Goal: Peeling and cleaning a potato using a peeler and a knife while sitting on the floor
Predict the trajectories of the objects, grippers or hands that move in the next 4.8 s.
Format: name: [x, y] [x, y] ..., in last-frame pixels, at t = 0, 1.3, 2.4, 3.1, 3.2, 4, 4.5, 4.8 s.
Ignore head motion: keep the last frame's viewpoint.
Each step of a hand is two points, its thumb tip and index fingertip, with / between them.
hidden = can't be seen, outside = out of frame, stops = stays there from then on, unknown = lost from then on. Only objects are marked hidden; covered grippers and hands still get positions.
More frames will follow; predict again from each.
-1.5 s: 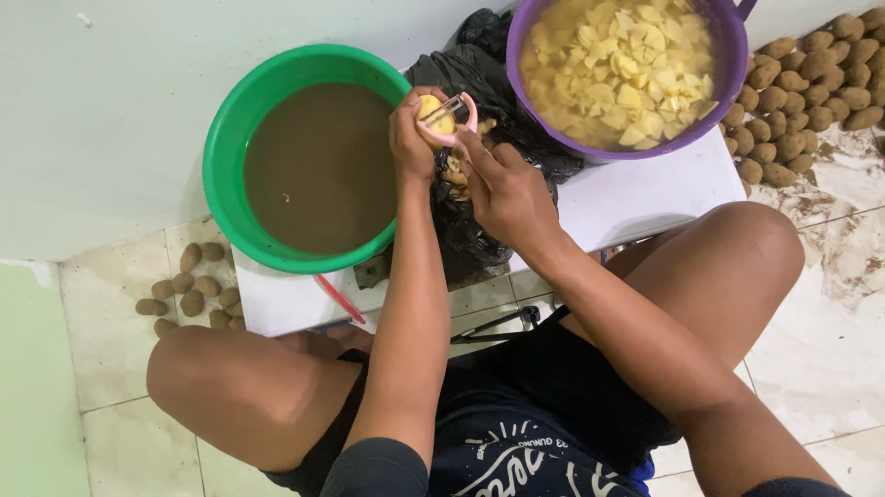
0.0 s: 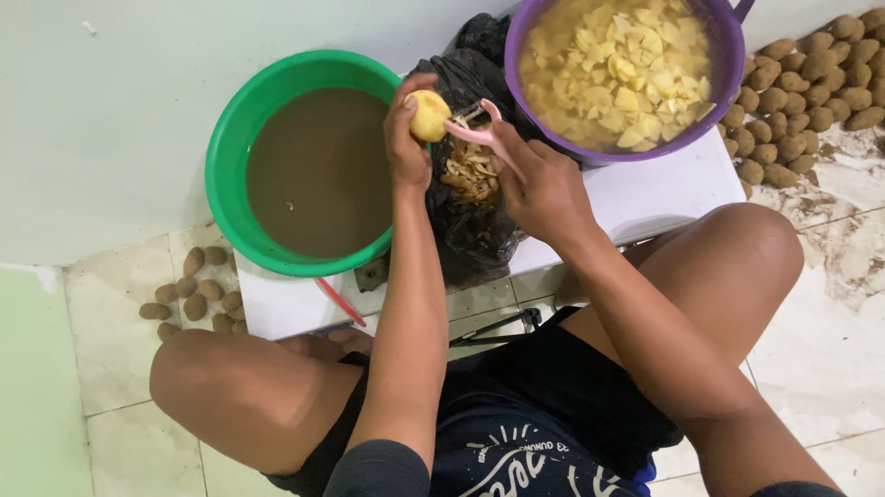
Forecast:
pink Y-shaped peeler: [485, 135] [492, 156] [470, 126] [450, 143] [450, 143] [452, 148] [456, 139] [456, 148]
left hand: [416, 107]/[434, 79] [397, 97]/[429, 90] [419, 101]/[450, 101] [410, 103]/[439, 101] [410, 102]/[441, 102] [399, 101]/[428, 94] [414, 100]/[438, 98] [408, 92]/[428, 92]
right hand: [501, 165]/[493, 122] [514, 187]/[502, 140] [485, 153]/[478, 117] [461, 177]/[453, 138] [462, 177]/[454, 138] [468, 182]/[457, 145] [468, 176]/[459, 134] [468, 183]/[460, 141]

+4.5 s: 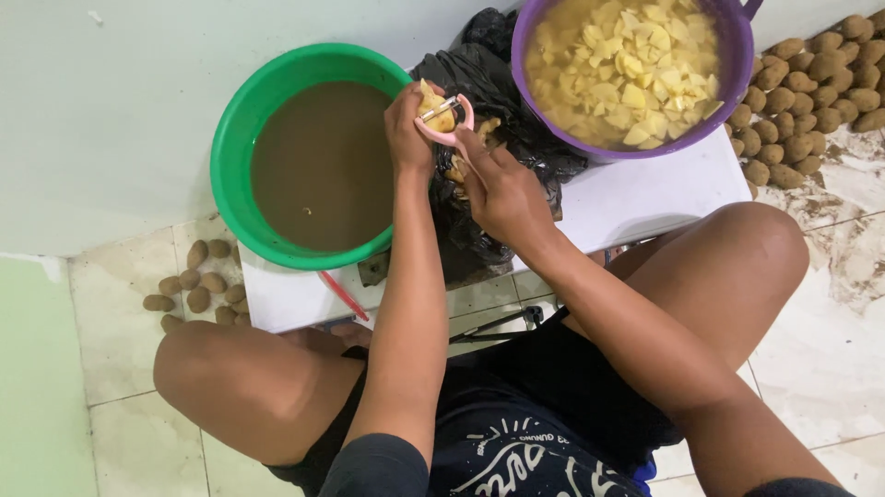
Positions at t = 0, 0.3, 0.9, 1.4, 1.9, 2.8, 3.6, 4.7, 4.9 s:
peeled yellow potato: [436, 112] [428, 111] [439, 111] [438, 113] [436, 112] [427, 110] [410, 110] [434, 122] [441, 127]
pink Y-shaped peeler: [458, 137] [457, 145] [464, 133] [458, 133] [459, 134] [453, 137] [443, 157] [498, 118] [470, 125]
left hand: [416, 97]/[440, 96] [410, 90]/[430, 90] [422, 95]/[449, 93] [416, 96]/[436, 93] [414, 97]/[437, 92] [405, 93]/[423, 94] [387, 97]/[401, 97] [411, 106]/[441, 87] [418, 109]/[446, 95]
right hand: [469, 173]/[460, 132] [469, 181]/[461, 138] [473, 163]/[467, 125] [466, 170]/[464, 125] [466, 172]/[463, 126] [455, 168]/[452, 128] [448, 187]/[444, 150] [514, 147]/[518, 104] [484, 156]/[477, 117]

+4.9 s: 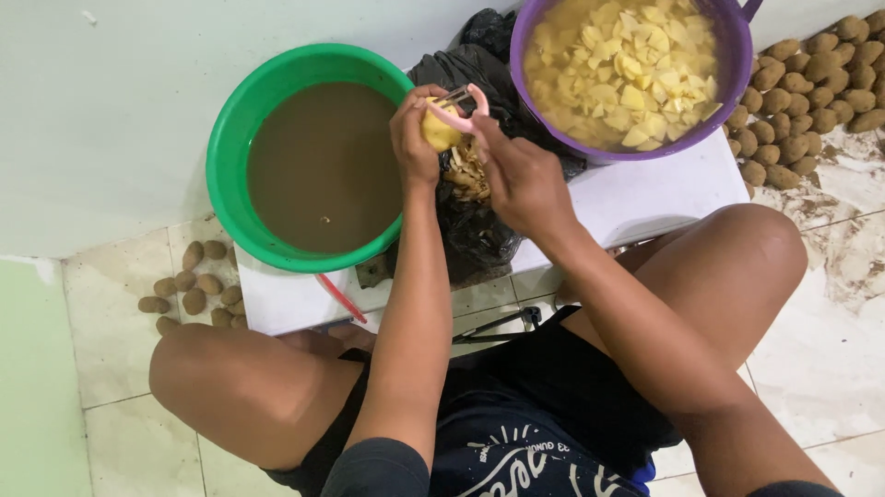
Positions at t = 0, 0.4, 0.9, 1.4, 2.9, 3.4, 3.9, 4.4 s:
peeled yellow potato: [441, 126] [439, 123] [427, 119] [421, 117] [427, 114] [452, 123] [454, 121] [452, 130]
pink Y-shaped peeler: [472, 124] [464, 134] [458, 146] [468, 137] [483, 140] [506, 122] [508, 126] [537, 119]
left hand: [419, 107]/[446, 93] [417, 107]/[442, 96] [402, 105]/[425, 91] [400, 105]/[431, 91] [414, 97]/[426, 81] [473, 123]/[473, 109] [476, 119]/[475, 110] [463, 112]/[470, 114]
right hand: [486, 156]/[479, 116] [474, 167]/[468, 129] [466, 180]/[460, 141] [479, 172]/[470, 133] [505, 173]/[487, 131] [527, 154]/[517, 112] [527, 156]/[519, 115] [556, 146]/[549, 104]

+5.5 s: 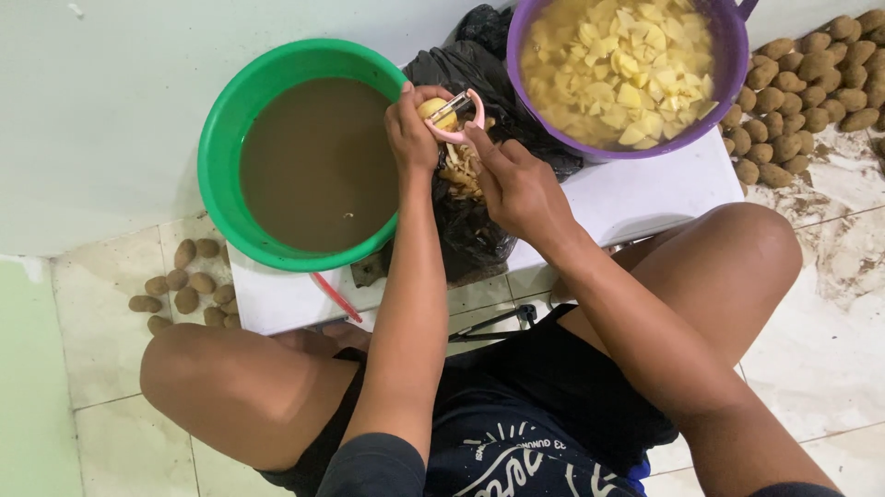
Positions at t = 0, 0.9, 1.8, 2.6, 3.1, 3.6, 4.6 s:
pink Y-shaped peeler: [467, 134] [496, 128] [526, 118] [501, 123] [483, 135] [474, 135] [471, 130]
left hand: [406, 89]/[450, 102] [445, 106]/[443, 96] [452, 117]/[461, 118] [413, 106]/[427, 74] [412, 89]/[432, 74] [430, 139]/[439, 77] [470, 142]/[455, 96]
right hand: [482, 169]/[471, 129] [511, 161]/[499, 121] [543, 150]/[529, 104] [518, 155]/[510, 109] [497, 167]/[497, 121] [484, 169]/[485, 122] [481, 161]/[476, 121]

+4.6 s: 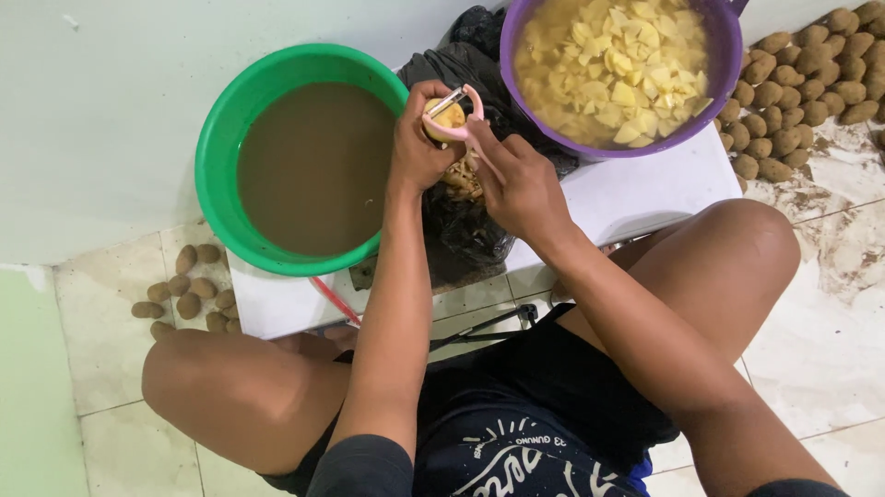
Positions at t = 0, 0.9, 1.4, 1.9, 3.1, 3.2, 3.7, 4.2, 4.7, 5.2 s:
peeled yellow potato: [444, 117] [433, 118] [430, 117] [428, 116] [419, 111] [419, 114] [432, 117] [433, 115] [428, 116] [428, 120]
pink Y-shaped peeler: [466, 131] [454, 138] [451, 140] [451, 140] [496, 129] [501, 126] [472, 121] [462, 127] [457, 129] [457, 134]
left hand: [467, 144]/[450, 97] [465, 138]/[438, 100] [460, 134]/[436, 100] [455, 131]/[441, 96] [443, 130]/[422, 91] [443, 129]/[415, 87] [460, 135]/[442, 90] [466, 133]/[441, 91] [462, 130]/[436, 96] [450, 141]/[437, 101]
right hand: [476, 162]/[471, 123] [463, 173]/[454, 132] [461, 173]/[453, 134] [464, 175]/[454, 134] [521, 162]/[503, 109] [521, 158]/[512, 102] [481, 154]/[485, 110] [470, 161]/[470, 120] [465, 165]/[460, 122] [466, 167]/[460, 125]

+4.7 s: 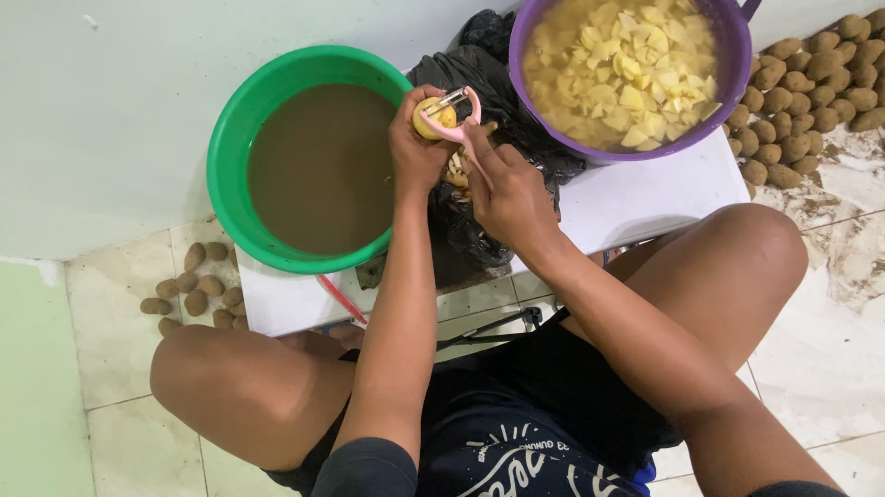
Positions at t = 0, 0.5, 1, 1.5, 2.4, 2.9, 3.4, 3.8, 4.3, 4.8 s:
peeled yellow potato: [434, 117] [434, 121] [424, 108] [420, 110] [441, 133] [449, 143] [453, 142] [453, 141] [455, 148] [456, 152]
pink Y-shaped peeler: [463, 131] [463, 135] [467, 143] [528, 91] [556, 88] [540, 103] [543, 98] [544, 100] [548, 106] [541, 114]
left hand: [468, 132]/[443, 98] [455, 143]/[444, 102] [449, 122]/[429, 86] [454, 116]/[425, 87] [484, 141]/[443, 99] [489, 150]/[452, 110] [491, 156]/[455, 111] [490, 155]/[456, 111] [492, 169]/[460, 116] [487, 178]/[462, 121]
right hand: [470, 166]/[466, 124] [472, 168]/[466, 127] [478, 174]/[475, 133] [529, 123]/[542, 75] [512, 135]/[534, 139] [494, 175]/[521, 149] [500, 159]/[522, 146] [496, 168]/[524, 146] [496, 186]/[526, 156] [490, 190]/[518, 162]

